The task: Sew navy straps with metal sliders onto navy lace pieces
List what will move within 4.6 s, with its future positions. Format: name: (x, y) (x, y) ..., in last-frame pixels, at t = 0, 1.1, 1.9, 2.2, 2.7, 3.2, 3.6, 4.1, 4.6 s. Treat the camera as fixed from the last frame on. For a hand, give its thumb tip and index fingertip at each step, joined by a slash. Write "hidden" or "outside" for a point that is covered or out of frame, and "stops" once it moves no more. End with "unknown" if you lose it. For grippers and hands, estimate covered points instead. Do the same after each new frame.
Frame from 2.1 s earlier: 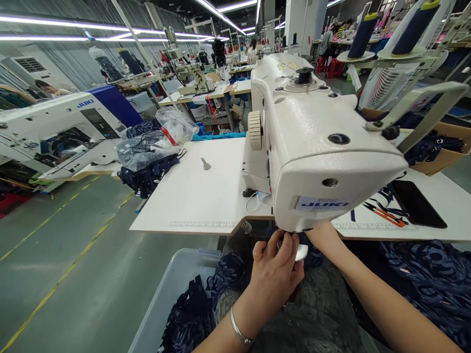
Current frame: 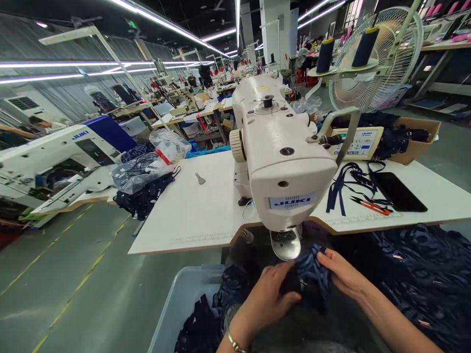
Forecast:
navy lace garment piece: (311, 272) (306, 280) (303, 271) (302, 261) stops
left hand: (286, 289)/(288, 266) (311, 294)/(300, 271) (284, 261)/(296, 249) (281, 252)/(290, 240) (283, 252)/(288, 237) (284, 252)/(288, 237) (281, 250)/(285, 237) (291, 254)/(288, 237) (278, 261)/(290, 241)
right hand: (315, 255)/(313, 264) (302, 263)/(300, 270) (297, 239)/(291, 235) (294, 226)/(299, 228) (294, 224)/(296, 225) (293, 223)/(293, 223) (291, 225)/(290, 226) (292, 223)/(295, 225) (294, 227)/(297, 229)

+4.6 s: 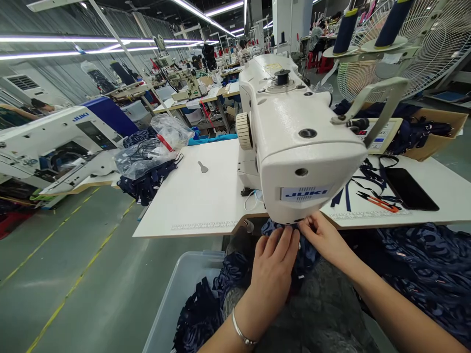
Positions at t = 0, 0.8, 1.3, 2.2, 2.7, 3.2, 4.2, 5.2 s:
navy lace garment piece: (305, 257) (308, 256) (306, 254) (311, 244) (324, 290) (301, 271) (296, 270) (291, 273)
navy strap with metal slider: (340, 194) (340, 194) (340, 194) (340, 194) (340, 194) (337, 192) (320, 218) (311, 219)
left hand: (280, 252)/(294, 233) (289, 255)/(294, 230) (288, 254)/(291, 230) (301, 267)/(296, 234) (304, 257)/(303, 262) (296, 242)/(294, 236) (290, 248)/(299, 243) (293, 251)/(304, 245)
right hand: (299, 219)/(302, 222) (298, 217)/(297, 212) (296, 216)/(298, 216) (316, 232)/(306, 235) (325, 234)/(319, 236) (331, 169)/(331, 169) (307, 223)/(300, 220) (298, 226)/(296, 224)

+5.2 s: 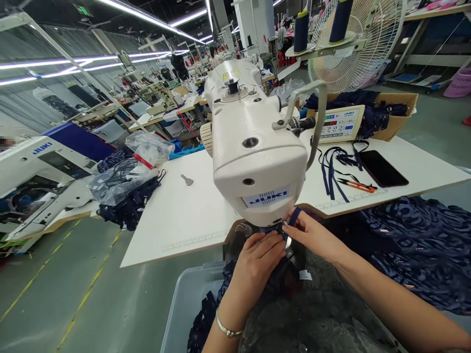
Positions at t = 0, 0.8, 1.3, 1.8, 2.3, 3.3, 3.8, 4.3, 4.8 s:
navy lace garment piece: (281, 275) (284, 268) (287, 270) (294, 268) (294, 268) (293, 268) (294, 264) stops
left hand: (281, 252)/(290, 243) (281, 256)/(287, 244) (287, 250)/(284, 235) (286, 244)/(281, 229) (286, 245)/(282, 229) (286, 248)/(283, 233) (285, 243)/(282, 228) (282, 243)/(279, 230) (284, 247)/(282, 230)
right hand: (283, 225)/(283, 223) (284, 229)/(282, 222) (276, 207)/(270, 204) (275, 206)/(270, 209) (272, 204)/(267, 203) (275, 209)/(268, 206) (275, 205)/(267, 203) (275, 206)/(269, 206) (292, 233)/(295, 243)

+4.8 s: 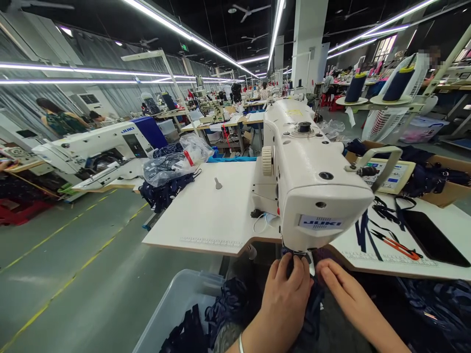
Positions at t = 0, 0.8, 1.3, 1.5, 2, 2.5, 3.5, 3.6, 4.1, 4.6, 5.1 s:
navy lace garment piece: (313, 299) (301, 297) (316, 299) (318, 294) (317, 293) (318, 289) (292, 271) (284, 262) (289, 265) stops
left hand: (307, 279)/(307, 260) (287, 275)/(290, 268) (303, 283)/(308, 266) (303, 278)/(306, 261) (303, 278)/(306, 260) (309, 282)/(304, 260) (253, 271)/(265, 248) (251, 270)/(263, 245) (287, 283)/(303, 269) (279, 281)/(304, 266) (284, 281)/(303, 263)
right hand: (318, 267)/(318, 280) (303, 264)/(300, 269) (312, 252)/(316, 256) (312, 249)/(314, 249) (311, 250)/(315, 251) (322, 255)/(325, 261) (326, 261)/(324, 258) (312, 258)/(312, 256) (319, 265)/(312, 252) (314, 255)/(302, 247) (313, 252)/(310, 262)

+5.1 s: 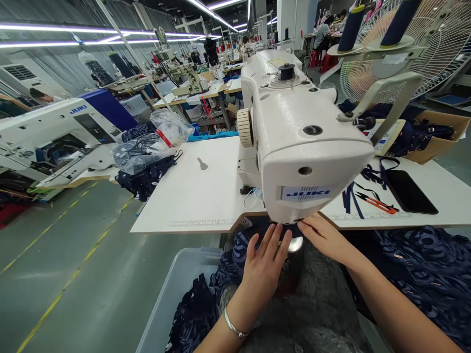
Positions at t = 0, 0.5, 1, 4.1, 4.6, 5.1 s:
navy lace garment piece: (274, 237) (272, 237) (273, 237) hidden (312, 266) (292, 278)
navy strap with metal slider: hidden hidden hidden (216, 266) (206, 244) (284, 250)
left hand: (272, 252)/(290, 234) (271, 252)/(289, 233) (271, 253)/(289, 233) (182, 276)/(183, 276) (165, 238)/(173, 244) (283, 253)/(282, 263)

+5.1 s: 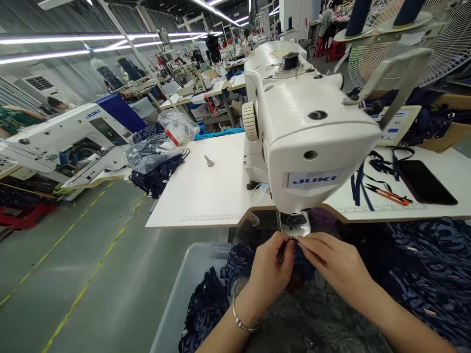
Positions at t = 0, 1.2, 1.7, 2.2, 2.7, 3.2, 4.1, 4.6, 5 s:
navy lace garment piece: (300, 267) (310, 265) (313, 266) (313, 263) (308, 261) (310, 264) (311, 250) (311, 258) (302, 253)
navy strap with metal slider: (291, 240) (305, 241) (305, 242) (312, 240) (304, 247) (307, 250) (340, 258) (319, 237) (305, 219)
left hand: (291, 243)/(290, 253) (295, 255)/(299, 245) (299, 254)/(302, 250) (300, 257)/(307, 253) (296, 252)/(297, 245) (305, 261)/(307, 262) (309, 266)/(311, 255) (305, 253)/(308, 257) (292, 243)/(305, 233)
right hand: (307, 247)/(297, 242) (313, 246)/(298, 233) (315, 250)/(299, 237) (317, 243)/(309, 237) (313, 248)/(314, 259) (311, 248)/(309, 263) (321, 260)/(320, 265) (309, 245)/(307, 247) (300, 223)/(301, 222)

